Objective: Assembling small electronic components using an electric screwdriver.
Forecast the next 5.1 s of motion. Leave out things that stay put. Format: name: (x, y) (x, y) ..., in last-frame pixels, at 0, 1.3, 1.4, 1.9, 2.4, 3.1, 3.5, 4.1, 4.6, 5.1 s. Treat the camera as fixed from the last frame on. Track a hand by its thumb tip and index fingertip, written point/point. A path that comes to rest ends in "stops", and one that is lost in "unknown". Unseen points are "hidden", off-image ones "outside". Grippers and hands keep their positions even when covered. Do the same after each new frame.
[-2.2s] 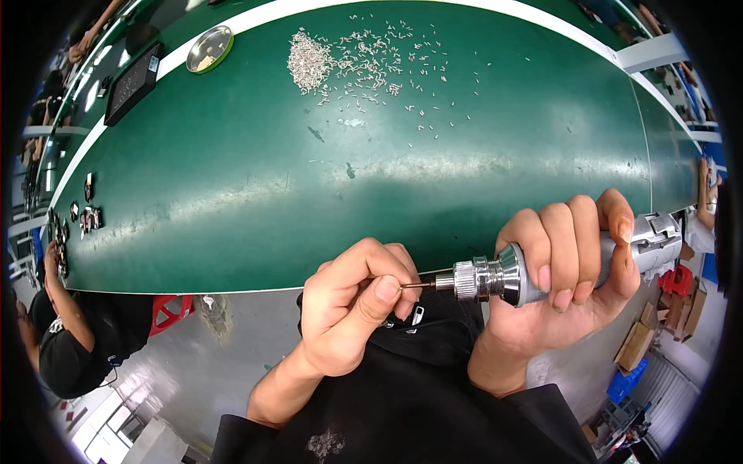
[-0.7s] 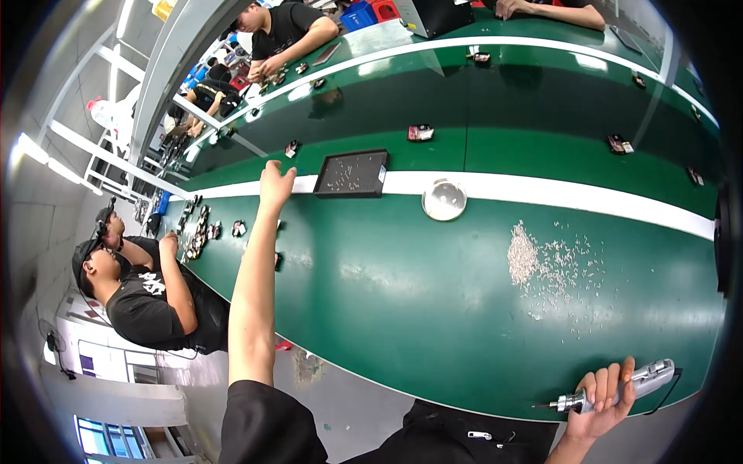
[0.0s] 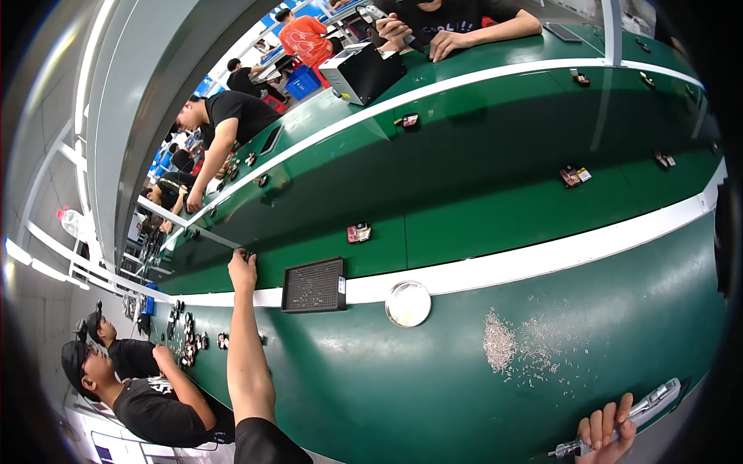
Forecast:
silver electric screwdriver: (625, 422) outside outside outside outside (601, 459) outside outside (637, 420) (641, 416)
small black electronic module: (244, 254) (521, 445) (529, 452) (541, 456) (540, 459) (540, 458) (538, 459) (526, 456) (273, 381) (273, 381)
left hand: (254, 256)/(244, 251) (509, 445)/(523, 437) (514, 455)/(528, 444) outside/(536, 455) outside/(531, 456) outside/(527, 455) outside/(528, 458) outside/(518, 455) (380, 379)/(371, 361) (471, 320)/(476, 313)
right hand: (627, 422)/(622, 417) outside outside outside outside (618, 452)/(606, 450) outside outside (635, 415)/(629, 416) (634, 416)/(628, 418)

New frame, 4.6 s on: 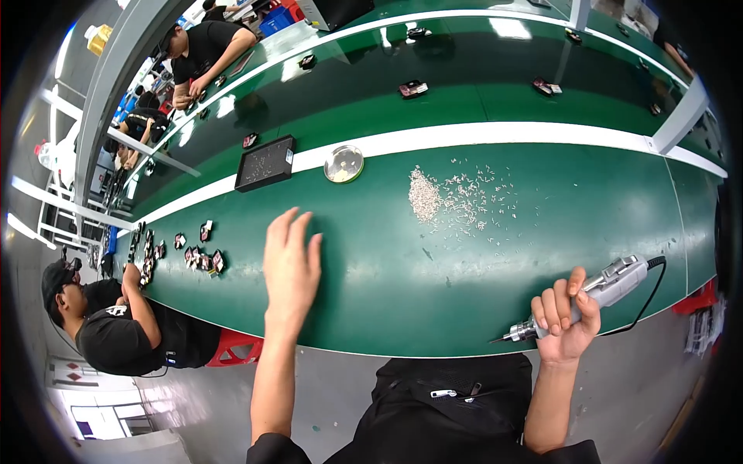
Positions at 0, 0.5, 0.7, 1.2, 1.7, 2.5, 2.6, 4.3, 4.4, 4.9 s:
silver electric screwdriver: (586, 298) (590, 295) (591, 295) (591, 296) (589, 296) (588, 297) (588, 299) (566, 324) (571, 323) (569, 331)
left hand: (314, 237)/(306, 215) (399, 181)/(403, 173) (398, 181)/(403, 174) (398, 181)/(405, 173) (395, 184)/(399, 174) (384, 297)/(379, 301) (392, 307)/(387, 313) (465, 337)/(467, 338) (456, 328)/(463, 328) (459, 336)/(469, 348)
right hand: (583, 291)/(575, 291) (581, 294)/(575, 294) (581, 294)/(575, 294) (581, 294)/(574, 294) (582, 292)/(575, 292) (584, 290)/(578, 291) (584, 290)/(578, 290) (594, 305)/(587, 300) (602, 303)/(596, 298) (607, 314)/(601, 303)

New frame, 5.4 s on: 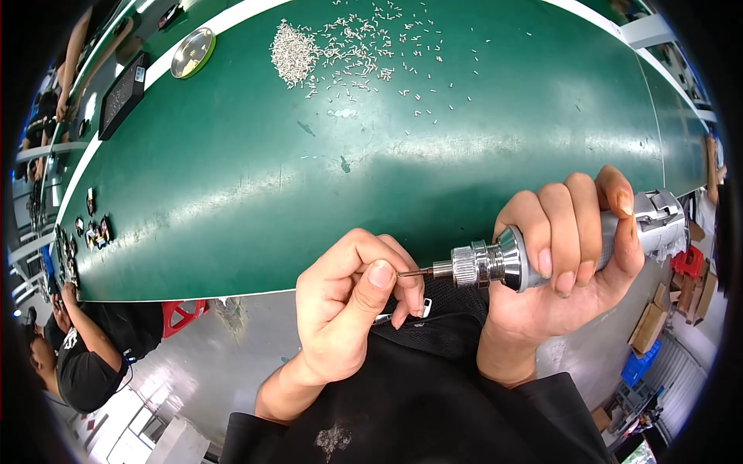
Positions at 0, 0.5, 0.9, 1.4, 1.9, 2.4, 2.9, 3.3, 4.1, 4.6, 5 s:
silver electric screwdriver: (574, 243) (576, 245) (570, 226) (562, 215) (575, 238) (572, 234) (574, 221) (572, 198) (569, 192) (566, 188) (546, 221)
small black electronic module: (64, 96) (64, 96) (64, 96) (64, 96) (64, 96) (64, 96) (64, 96) (64, 96) hidden (200, 176) (321, 214)
tiny silver screw: (398, 275) (411, 268) (400, 254) (391, 257) (402, 277) (416, 270) (444, 252) (460, 227) (453, 231) (448, 233) (410, 284)
left hand: (382, 263)/(403, 280) (405, 262)/(405, 274) (295, 245)/(350, 215) (366, 264)/(358, 244) (404, 275)/(397, 263) (407, 273)/(396, 268) (212, 201)/(200, 186) (83, 170)/(72, 172) (73, 163)/(65, 167) (164, 196)/(151, 142) (279, 245)/(266, 192)

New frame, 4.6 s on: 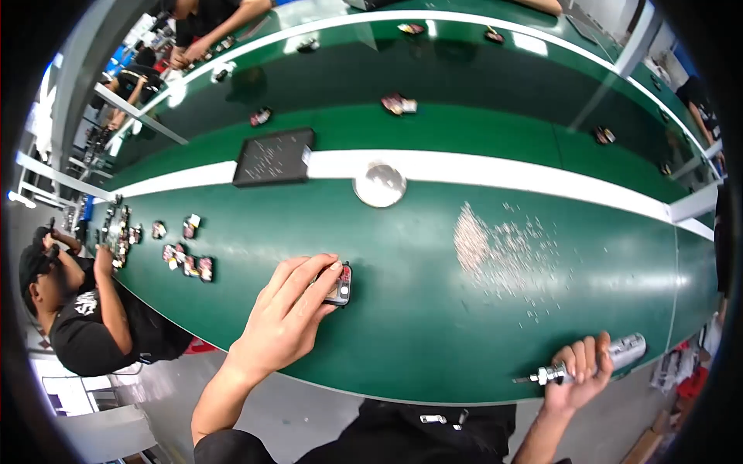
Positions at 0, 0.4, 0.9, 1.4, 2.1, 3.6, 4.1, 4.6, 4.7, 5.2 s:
silver electric screwdriver: (590, 362) (573, 382) (548, 406) (516, 408) (557, 418) (543, 382) (553, 400) (570, 407) (594, 404) (580, 365)
small black electronic module: (338, 284) (427, 357) (436, 362) (468, 386) (467, 389) (466, 388) (466, 390) (455, 390) (416, 369) (218, 288)
tiny silver screw: (514, 380) (486, 408) hidden hidden hidden hidden hidden hidden hidden hidden
left hand: (324, 304)/(339, 263) (413, 371)/(424, 339) (418, 355)/(430, 348) (443, 390)/(456, 374) (438, 401)/(454, 379) (438, 401)/(457, 381) (435, 407)/(454, 384) (427, 398)/(443, 379) (390, 378)/(399, 361) (380, 272)/(385, 248)
right hand: (607, 350)/(604, 349) (586, 370)/(583, 369) (545, 400)/(540, 400) (475, 411)/(472, 403) (551, 419)/(544, 413) (555, 380)/(541, 377) (490, 411)/(507, 403) (535, 440)/(541, 424) (573, 433)/(578, 420) (576, 358)/(571, 359)

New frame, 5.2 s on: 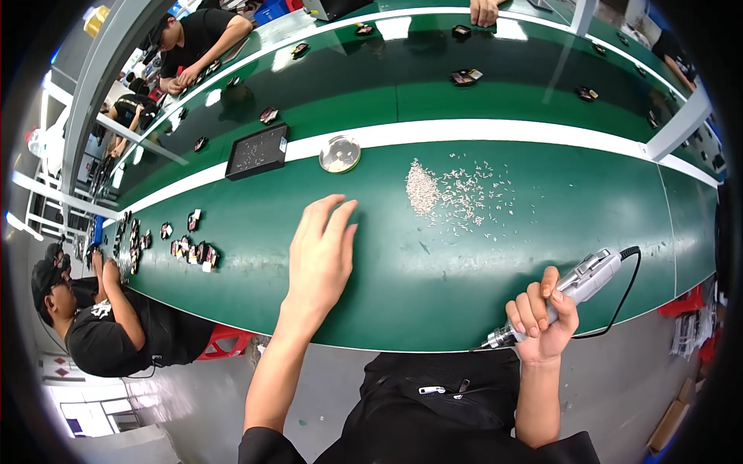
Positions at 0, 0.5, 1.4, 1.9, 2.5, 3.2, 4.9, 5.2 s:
silver electric screwdriver: (563, 298) (569, 295) (568, 301) (564, 326) (558, 330) (556, 315) (561, 263) (548, 274)
tiny silver screw: hidden hidden hidden (435, 347) (444, 354) (461, 337) hidden hidden
left hand: (345, 224)/(346, 199) (437, 159)/(441, 150) (398, 277)/(395, 278) (430, 344)/(439, 351) (441, 351)/(449, 358) (450, 339)/(452, 335) (171, 170)/(166, 161) (192, 157)/(190, 145)
right hand: (557, 290)/(550, 292) (552, 298)/(546, 300) (561, 299)/(555, 300) (598, 304)/(590, 302) (595, 311)/(584, 307) (584, 299)/(575, 293) (546, 274)/(546, 283) (547, 276)/(543, 280)

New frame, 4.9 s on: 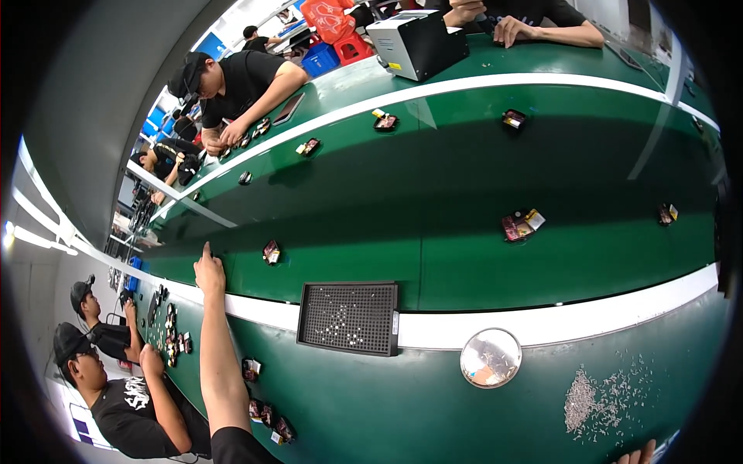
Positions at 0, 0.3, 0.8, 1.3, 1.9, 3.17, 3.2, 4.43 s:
small black electronic module: (520, 224) (520, 224) (520, 224) (501, 227) (708, 325) hidden hidden hidden
small black electronic module: (666, 213) (666, 213) (666, 213) (666, 213) (666, 213) (574, 210) (577, 225) (540, 459)
left hand: (214, 259)/(206, 245) (240, 257)/(236, 241) (262, 254)/(261, 232) (460, 228)/(476, 198) (684, 322)/(698, 302) (617, 241)/(624, 210) (623, 265)/(636, 232) outside

